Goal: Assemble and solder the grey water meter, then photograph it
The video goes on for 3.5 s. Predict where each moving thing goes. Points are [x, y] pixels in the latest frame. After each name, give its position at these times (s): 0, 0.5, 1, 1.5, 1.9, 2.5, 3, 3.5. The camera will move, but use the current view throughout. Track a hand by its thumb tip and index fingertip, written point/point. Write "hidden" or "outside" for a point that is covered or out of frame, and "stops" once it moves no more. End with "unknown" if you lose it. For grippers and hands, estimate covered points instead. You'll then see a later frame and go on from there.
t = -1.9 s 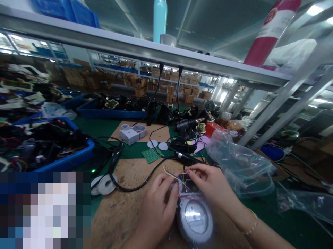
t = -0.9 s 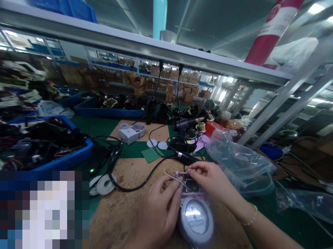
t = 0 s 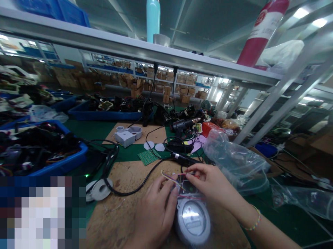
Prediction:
right hand: [186, 175]/[184, 173] [193, 171]/[190, 169] [182, 173]/[182, 173] [192, 172]/[190, 170] [196, 175]/[192, 170] [201, 192]/[195, 170] [193, 195]/[190, 174] [179, 195]/[186, 172]

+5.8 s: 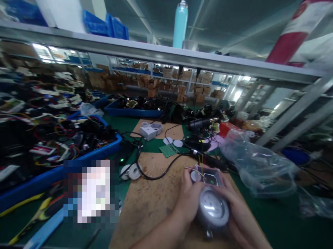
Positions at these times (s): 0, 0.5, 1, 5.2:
smartphone: [95, 192] [95, 192] [95, 192] [92, 209]
right hand: [214, 182]/[214, 169] [217, 184]/[218, 172] [220, 184]/[218, 172] [102, 240]/[122, 204]

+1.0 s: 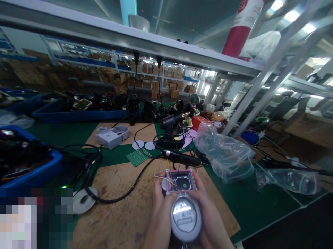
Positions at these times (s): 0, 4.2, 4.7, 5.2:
smartphone: [13, 234] outside outside outside
right hand: [190, 187]/[190, 170] outside outside/[90, 245] outside/[105, 246]

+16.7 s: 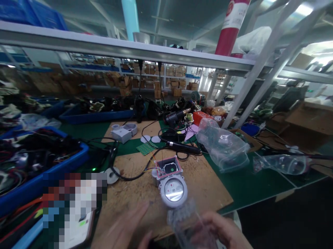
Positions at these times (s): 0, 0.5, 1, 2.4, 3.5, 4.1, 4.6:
clear plastic cover: hidden hidden [124, 189] [122, 188] [117, 187] [111, 192] [110, 194]

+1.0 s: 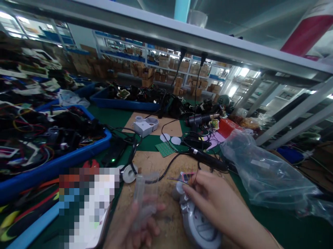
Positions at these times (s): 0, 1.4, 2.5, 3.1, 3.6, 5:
grey water meter: [198, 215] [198, 212] [198, 208] [197, 208] [197, 208] [201, 212]
clear plastic cover: [145, 201] [145, 200] [140, 198] [136, 208] [136, 212] [185, 178]
left hand: [143, 195]/[155, 198] [140, 201]/[155, 200] [131, 198]/[155, 203] [126, 203]/[156, 216] [126, 206]/[157, 222] [190, 189]/[179, 168]
right hand: [184, 187]/[192, 196] [213, 200]/[204, 190] [210, 187]/[201, 181] [207, 187]/[202, 183] [207, 187]/[198, 184] [202, 191]/[196, 188]

